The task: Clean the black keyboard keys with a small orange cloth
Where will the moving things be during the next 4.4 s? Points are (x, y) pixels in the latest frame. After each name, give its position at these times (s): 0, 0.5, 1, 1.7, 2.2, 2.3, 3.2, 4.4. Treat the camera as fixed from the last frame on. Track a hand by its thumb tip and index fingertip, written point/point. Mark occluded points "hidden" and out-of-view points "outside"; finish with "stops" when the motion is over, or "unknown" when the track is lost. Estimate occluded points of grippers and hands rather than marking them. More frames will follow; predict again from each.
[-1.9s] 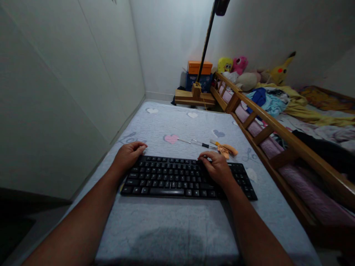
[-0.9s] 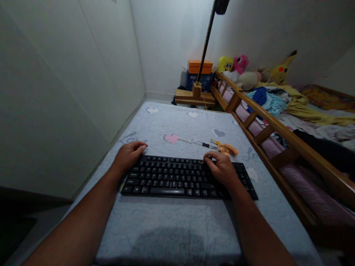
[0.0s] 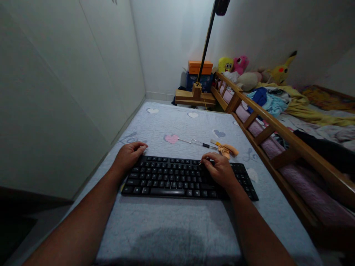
small white cotton swab: (200, 163) (198, 162) (199, 161) (198, 161) (198, 158) (198, 158) (198, 159) (193, 160)
right hand: (204, 160)/(201, 164) (202, 160)/(199, 163) (201, 158)/(199, 162) (201, 158)/(199, 162) (199, 154)/(197, 158) (199, 154)/(197, 158) (201, 156)/(198, 159) (197, 157)/(194, 160)

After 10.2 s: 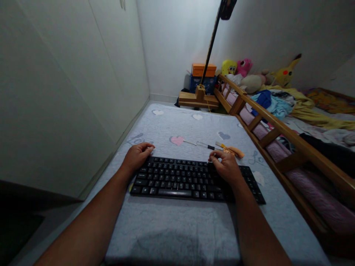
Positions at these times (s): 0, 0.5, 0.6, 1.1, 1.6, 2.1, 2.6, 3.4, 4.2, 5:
small white cotton swab: (209, 161) (209, 163) (209, 163) (209, 161) (214, 161) (213, 163) (213, 161) (218, 162) (215, 164) (209, 164)
right hand: (211, 157)/(209, 161) (211, 158)/(209, 163) (211, 159)/(209, 163) (212, 157)/(210, 161) (216, 157)/(215, 161) (216, 158)/(215, 163) (216, 157)/(214, 161) (220, 157)/(219, 161) (217, 160)/(216, 165) (211, 161)/(210, 165)

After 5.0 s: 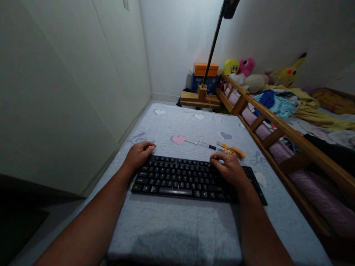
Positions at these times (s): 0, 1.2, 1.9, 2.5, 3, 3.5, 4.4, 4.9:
small white cotton swab: (210, 163) (202, 164) (200, 162) (198, 160) (199, 163) (198, 160) (188, 157) (186, 157)
right hand: (213, 160)/(211, 165) (205, 161)/(202, 164) (204, 160)/(201, 162) (202, 159)/(198, 161) (202, 161)/(199, 163) (201, 157)/(198, 160) (190, 155)/(187, 159) (190, 156)/(186, 160)

